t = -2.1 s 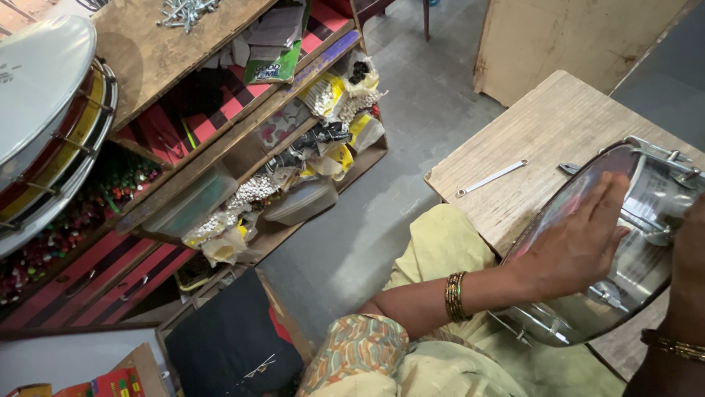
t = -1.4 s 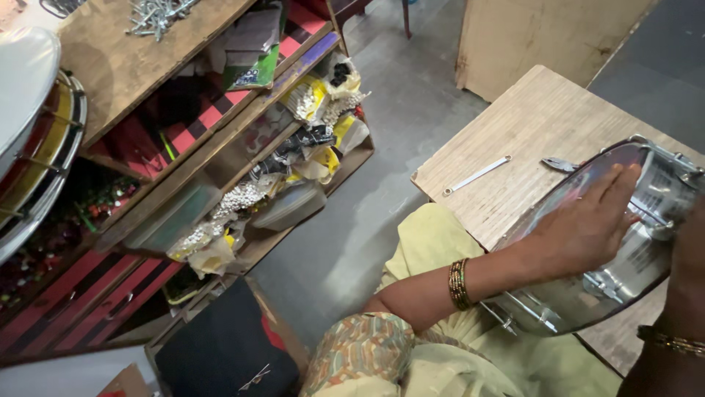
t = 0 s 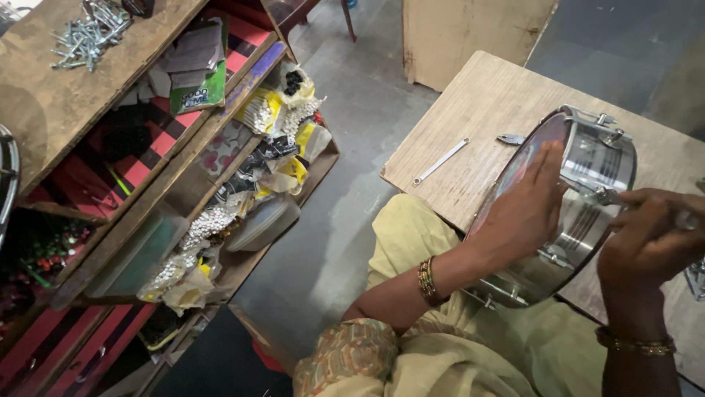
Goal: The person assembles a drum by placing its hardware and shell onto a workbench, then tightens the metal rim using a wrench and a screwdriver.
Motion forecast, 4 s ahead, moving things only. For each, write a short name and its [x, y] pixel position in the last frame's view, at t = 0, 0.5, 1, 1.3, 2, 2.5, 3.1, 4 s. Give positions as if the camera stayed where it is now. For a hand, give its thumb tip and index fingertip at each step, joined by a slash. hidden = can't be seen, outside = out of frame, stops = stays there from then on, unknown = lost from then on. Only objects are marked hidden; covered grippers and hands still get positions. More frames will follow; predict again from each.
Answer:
steel drum with tension hooks: [562, 207] [583, 230] [558, 217] [563, 222] [552, 219] [558, 217] [565, 214] [575, 205]
metal ring wrench: [644, 205] [682, 203] [630, 250] [633, 234] [622, 221] [626, 306] [609, 267] [608, 259]
left hand: [564, 192]/[555, 145] [558, 233]/[567, 191] [535, 210]/[532, 166] [537, 217]/[537, 172] [527, 215]/[524, 173] [531, 209]/[531, 166] [545, 199]/[538, 157] [545, 219]/[541, 169]
right hand: [657, 196]/[652, 202] [675, 202]/[697, 182] [629, 237]/[658, 238] [630, 225]/[647, 222] [621, 213]/[632, 210] [616, 284]/[649, 277] [586, 261]/[610, 249] [607, 256]/[621, 262]

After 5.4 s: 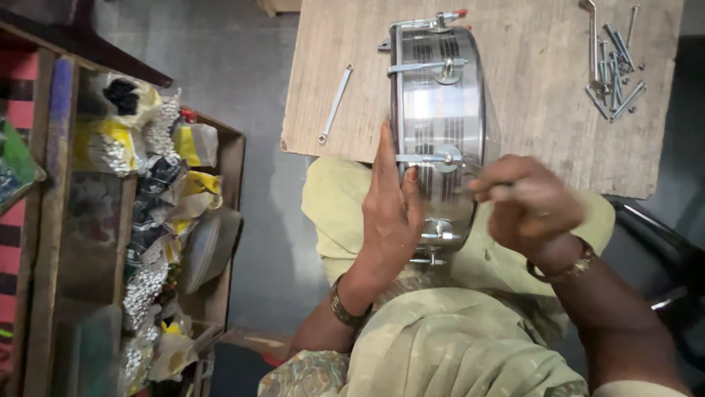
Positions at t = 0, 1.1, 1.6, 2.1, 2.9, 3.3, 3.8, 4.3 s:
metal ring wrench: [498, 184] [505, 156] [495, 170] [538, 188] [510, 86] [498, 172] [545, 118] [498, 108]
left hand: [411, 168]/[382, 124] [426, 172]/[396, 124] [425, 159]/[393, 112] [427, 159]/[396, 113] [423, 158]/[392, 112] [422, 163]/[393, 116] [413, 160]/[385, 114] [415, 164]/[387, 117]
right hand: [503, 187]/[520, 185] [495, 144]/[514, 142] [492, 161]/[517, 159] [548, 193]/[567, 190] [515, 62]/[528, 33] [500, 167]/[528, 166] [520, 102]/[547, 76] [492, 92]/[504, 60]

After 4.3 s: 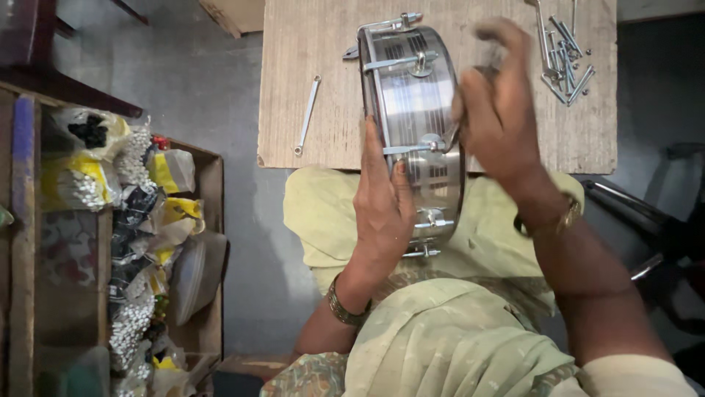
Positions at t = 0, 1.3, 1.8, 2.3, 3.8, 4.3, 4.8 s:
steel drum with tension hooks: [415, 137] [410, 139] [411, 146] [416, 138] [399, 140] [410, 141] [408, 143]
metal ring wrench: [470, 101] [465, 157] [456, 93] [481, 113] [459, 147] [461, 95] [465, 96]
right hand: [463, 87]/[471, 56] [465, 148]/[473, 144] [454, 69]/[458, 32] [475, 102]/[494, 67] [453, 132]/[474, 106] [458, 72]/[460, 21] [453, 86]/[457, 43]

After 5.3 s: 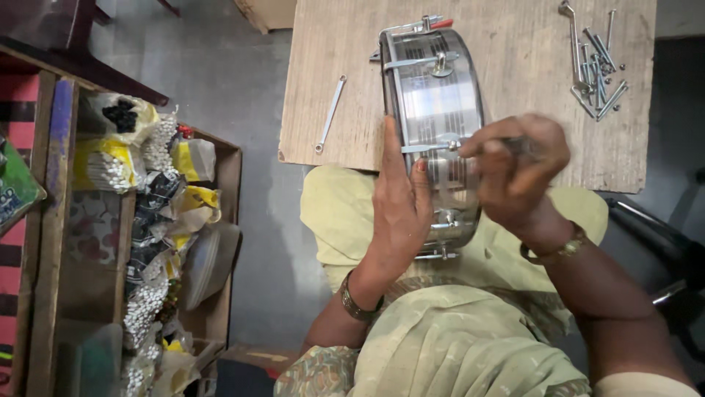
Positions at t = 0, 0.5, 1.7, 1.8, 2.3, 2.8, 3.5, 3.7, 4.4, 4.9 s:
steel drum with tension hooks: [434, 139] [434, 141] [436, 137] [437, 136] [426, 140] [440, 151] [435, 159] [435, 158] [408, 155] [426, 121]
metal ring wrench: [501, 144] [473, 93] [505, 122] [488, 108] [488, 129] [473, 104] [566, 137] [504, 189] hidden hidden
left hand: [419, 162]/[389, 119] [422, 161]/[390, 117] [419, 154]/[384, 110] [419, 156]/[383, 112] [412, 165]/[378, 123] [424, 160]/[392, 113] [398, 120]/[376, 73] [390, 123]/[367, 79] [354, 128]/[319, 97] [371, 133]/[338, 96]
right hand: [503, 131]/[538, 100] [471, 65]/[472, 22] [491, 99]/[509, 59] [482, 96]/[494, 48] [481, 110]/[504, 69] [462, 94]/[464, 40] [558, 122]/[561, 95] [502, 164]/[489, 171] [449, 189]/[441, 193] [469, 150]/[459, 157]

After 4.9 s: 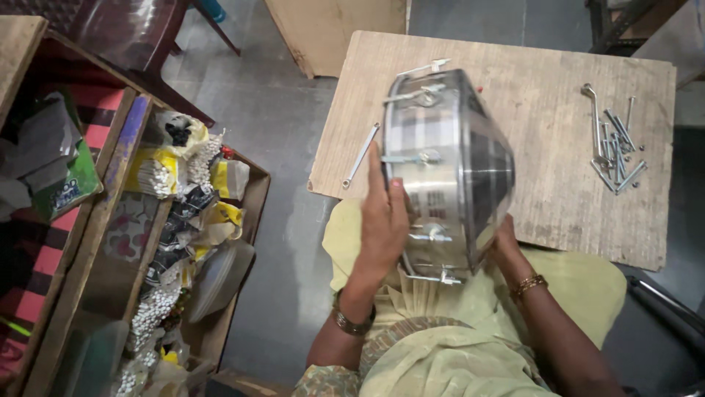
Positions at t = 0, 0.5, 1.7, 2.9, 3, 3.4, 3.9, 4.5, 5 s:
steel drum with tension hooks: [446, 174] [464, 181] [463, 178] [461, 175] [463, 176] [462, 178] [461, 176] [460, 179] [463, 183]
metal ring wrench: hidden hidden [509, 207] [549, 156] [530, 197] [495, 150] [501, 200] [514, 189] [499, 144]
left hand: [394, 179]/[369, 143] [423, 193]/[404, 153] [439, 201]/[417, 184] [433, 208]/[416, 170] [433, 209]/[417, 171] [431, 211]/[415, 172] stops
right hand: [485, 206]/[475, 211] [505, 210]/[511, 214] [504, 203]/[520, 198] [554, 135]/[567, 124] [535, 178]/[557, 169] [495, 126]/[498, 104] [494, 191]/[508, 183] [516, 175]/[529, 162] [499, 112]/[498, 95]

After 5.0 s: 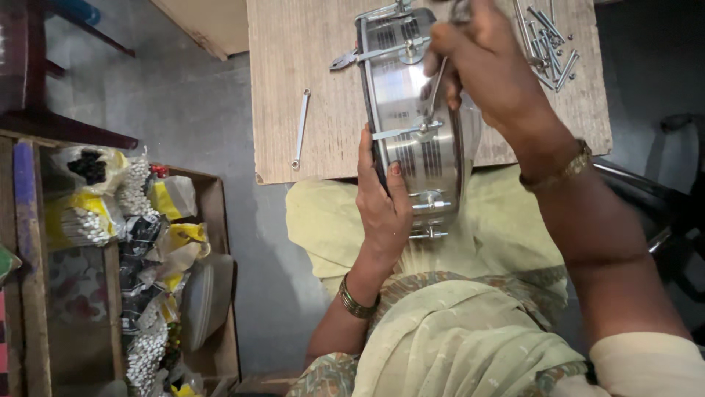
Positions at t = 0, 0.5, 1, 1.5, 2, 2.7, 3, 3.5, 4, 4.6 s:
metal ring wrench: [443, 68] [452, 93] [462, 120] [438, 76] [455, 89] [453, 95] [441, 74] [456, 83] [447, 131] [475, 87]
right hand: [433, 30]/[427, 10] [445, 72]/[449, 42] [462, 100]/[475, 84] [430, 38]/[422, 10] [449, 60]/[448, 27] [450, 68]/[451, 37] [436, 40]/[427, 10] [454, 50]/[453, 25] [449, 104]/[457, 81] [466, 76]/[472, 41]

